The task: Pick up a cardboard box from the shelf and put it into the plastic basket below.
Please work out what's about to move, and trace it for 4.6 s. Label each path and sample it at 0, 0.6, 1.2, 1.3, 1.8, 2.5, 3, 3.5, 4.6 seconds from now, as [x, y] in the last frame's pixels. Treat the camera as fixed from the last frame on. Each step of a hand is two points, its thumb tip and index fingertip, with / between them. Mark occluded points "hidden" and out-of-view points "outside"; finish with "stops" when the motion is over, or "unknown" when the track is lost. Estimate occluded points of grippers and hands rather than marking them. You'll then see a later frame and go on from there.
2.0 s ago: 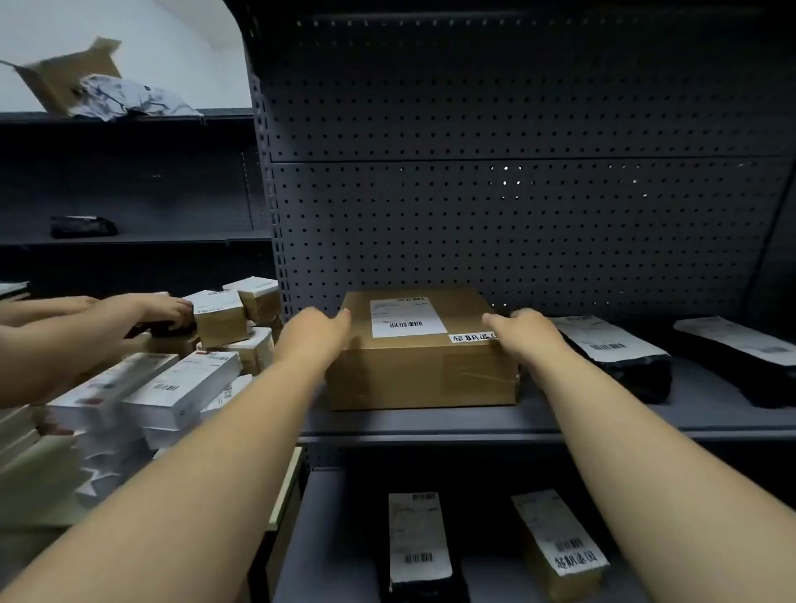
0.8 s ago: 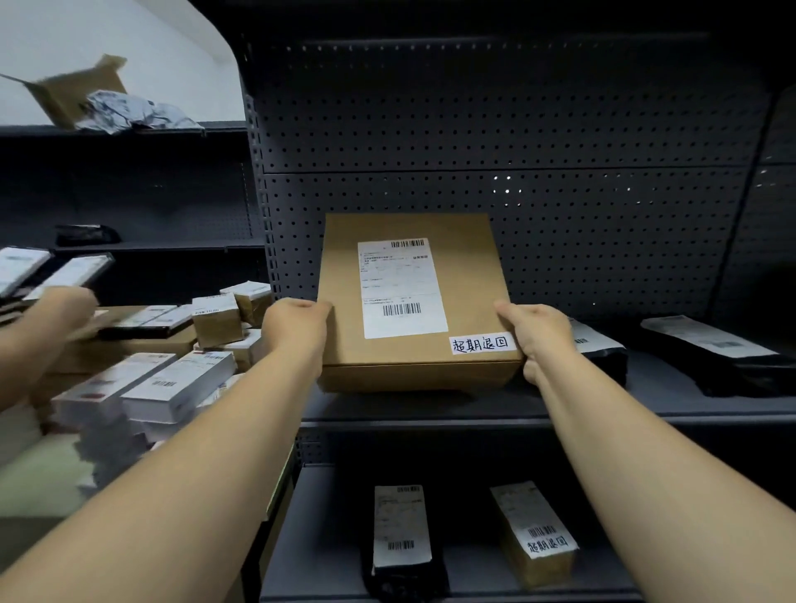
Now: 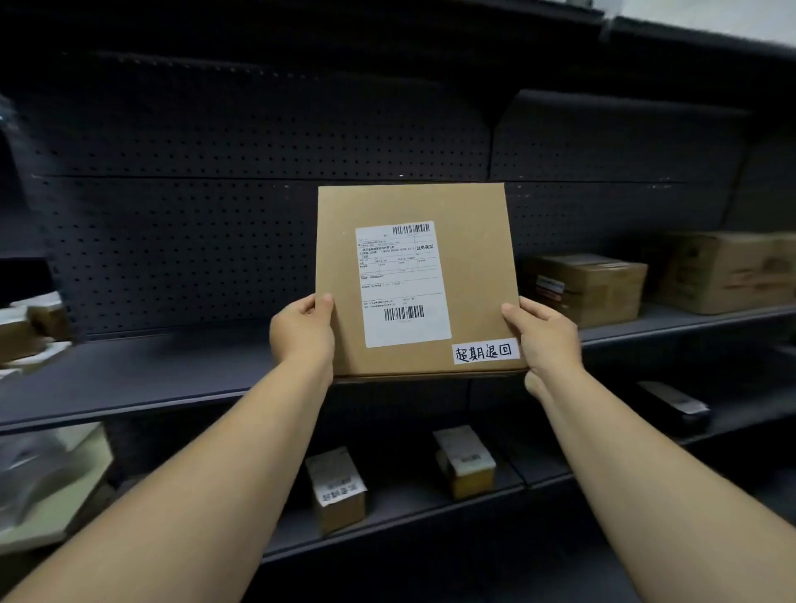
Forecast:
flat brown cardboard box with white labels: [417, 281] outside outside outside outside outside outside outside outside
left hand: [320, 291]/[327, 290] [661, 303]/[652, 304] outside outside outside outside outside outside outside
right hand: [501, 304]/[506, 296] outside outside outside outside outside outside outside outside

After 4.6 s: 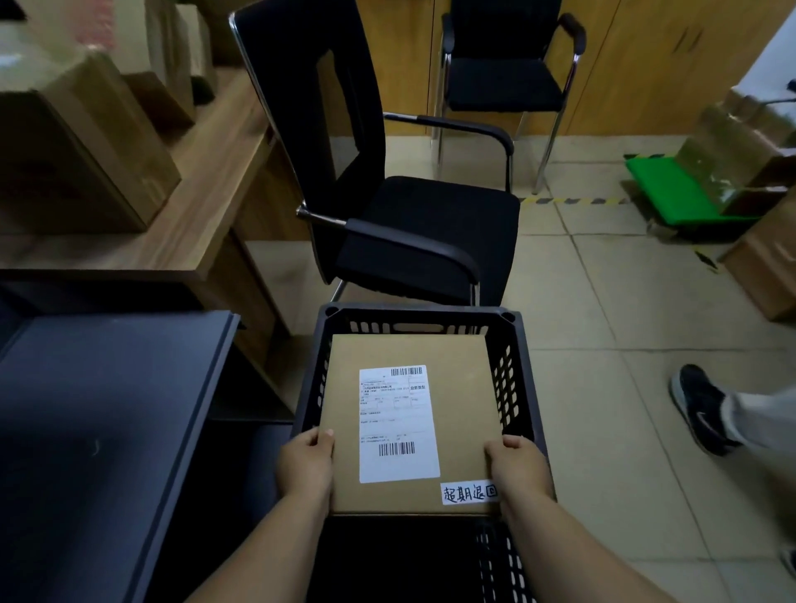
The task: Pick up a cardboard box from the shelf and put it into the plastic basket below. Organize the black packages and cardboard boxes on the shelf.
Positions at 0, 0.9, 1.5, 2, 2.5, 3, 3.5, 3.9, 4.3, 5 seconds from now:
left hand: [327, 427]/[339, 430] [354, 430]/[362, 431] [357, 431]/[358, 428] [372, 394]/[366, 389] [358, 370]/[341, 367] [222, 472]/[197, 476] unknown
right hand: [490, 444]/[484, 442] [477, 438]/[477, 436] [473, 441]/[478, 437] [458, 407]/[461, 388] [465, 382]/[468, 369] [459, 445]/[462, 380] unknown

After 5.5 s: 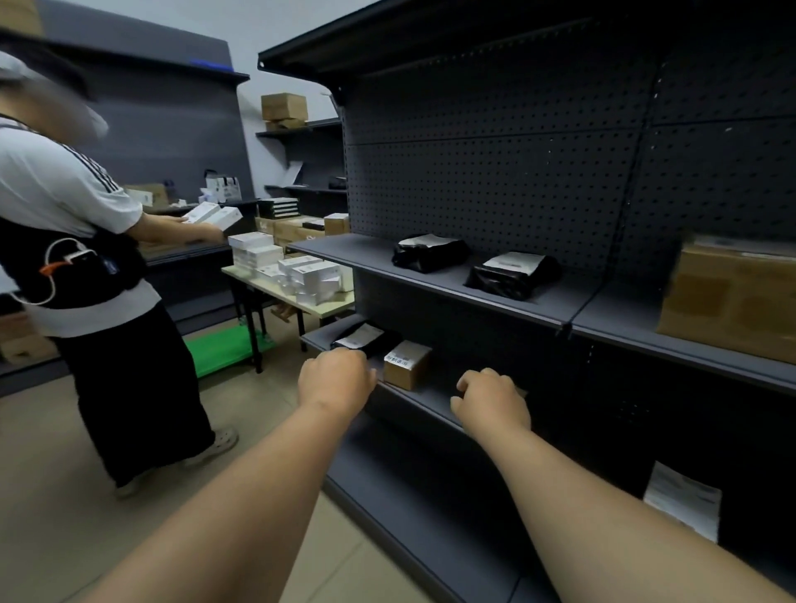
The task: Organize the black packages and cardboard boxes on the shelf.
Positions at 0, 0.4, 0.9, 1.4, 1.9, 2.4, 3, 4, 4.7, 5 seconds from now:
black plastic package with white label: [429, 252] [429, 252] [429, 252] [429, 252] [425, 254] [436, 259] [420, 231] [418, 236] [425, 253] [420, 248]
left hand: [370, 362]/[359, 368] [368, 298]/[361, 305] [369, 255]/[360, 264] [378, 226]/[373, 235] [405, 231]/[396, 244] [419, 235]/[419, 248] [404, 223]/[408, 221] [410, 226]/[409, 226] [421, 243]/[417, 247] [419, 239]/[408, 242]
right hand: [453, 389]/[458, 379] [435, 314]/[441, 309] [429, 266]/[435, 264] [424, 242]/[430, 242] [442, 242]/[438, 246] [446, 246]/[442, 251] [432, 229]/[430, 226] [437, 236]/[432, 234] [442, 251]/[448, 257] [449, 241]/[446, 247]

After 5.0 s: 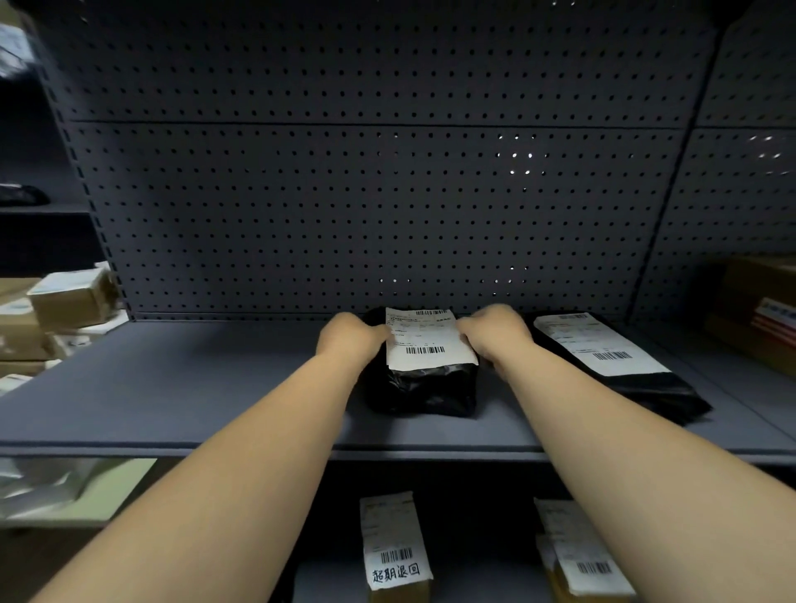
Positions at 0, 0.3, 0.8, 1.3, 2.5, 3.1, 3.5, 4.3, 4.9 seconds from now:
longer black plastic package with white label: [614, 363] [614, 363] [614, 363] [614, 363] [605, 366] [630, 356] [678, 325] [731, 308] [646, 359]
left hand: [387, 330]/[371, 344] [393, 318]/[379, 319] [426, 332]/[406, 338] [532, 317]/[508, 333] [565, 331]/[528, 347] [578, 323]/[576, 337] [617, 320]/[629, 312] [659, 307]/[667, 293] [598, 338]/[593, 340]
right hand: [461, 325]/[465, 340] [453, 315]/[454, 309] [492, 339]/[490, 328] [607, 324]/[599, 315] [620, 343]/[611, 346] [634, 335]/[634, 340] [689, 315]/[682, 303] [732, 308]/[748, 291] [656, 348]/[648, 352]

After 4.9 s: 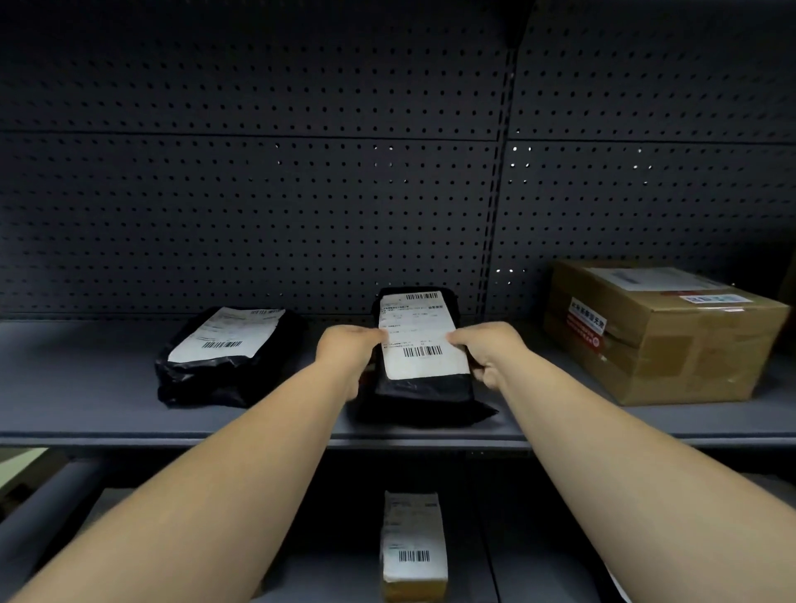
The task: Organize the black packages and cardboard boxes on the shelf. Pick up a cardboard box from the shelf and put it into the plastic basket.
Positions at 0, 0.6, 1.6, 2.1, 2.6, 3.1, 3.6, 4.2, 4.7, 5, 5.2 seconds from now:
longer black plastic package with white label: [423, 353] [420, 367] [435, 364] stops
taped cardboard box with red print and white labels: [662, 331] [662, 331] [662, 331] [662, 331] [660, 333] [659, 333] [681, 317] [704, 310] [675, 317] [648, 322] [643, 324]
left hand: [388, 334]/[385, 336] [383, 333]/[375, 347] [527, 297]/[499, 306] [610, 285]/[596, 309] [620, 274]/[603, 297] [624, 282]/[623, 298] [650, 285]/[644, 284] [673, 298]/[658, 285] [683, 199]/[635, 184] [636, 195]/[590, 200] [628, 202]/[586, 209]
right hand: [445, 344]/[450, 348] [451, 339]/[455, 349] [588, 284]/[584, 270] [734, 265]/[725, 253] [739, 276]/[734, 289] [723, 292]/[727, 299] [776, 299]/[770, 298] outside [778, 305]/[779, 294] [763, 301]/[748, 287] [759, 301]/[742, 288]

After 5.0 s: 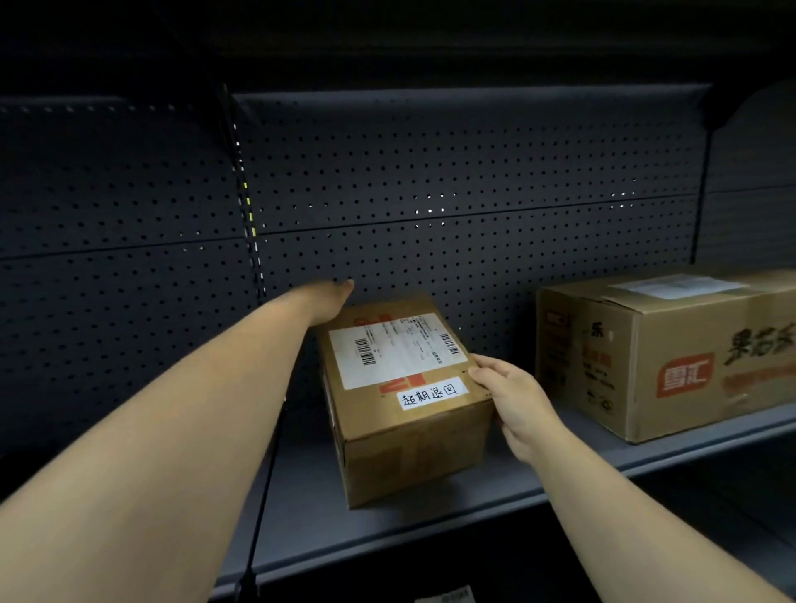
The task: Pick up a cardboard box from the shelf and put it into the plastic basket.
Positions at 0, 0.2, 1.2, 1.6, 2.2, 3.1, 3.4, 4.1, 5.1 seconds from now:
taped cardboard box with red print and white labels: [403, 395] [401, 396] [344, 390] [305, 390] [296, 376] [418, 382] [615, 403] outside outside
left hand: [351, 280]/[331, 285] [352, 285]/[334, 292] [275, 274]/[278, 320] [202, 306]/[218, 332] [179, 360]/[207, 370] [290, 355]/[305, 357] [457, 365]/[459, 366] outside outside
right hand: [468, 365]/[460, 352] [467, 366]/[459, 354] [436, 353]/[438, 373] [415, 339]/[400, 360] [385, 325]/[374, 308] [542, 350]/[529, 324] [780, 380]/[747, 343] unknown

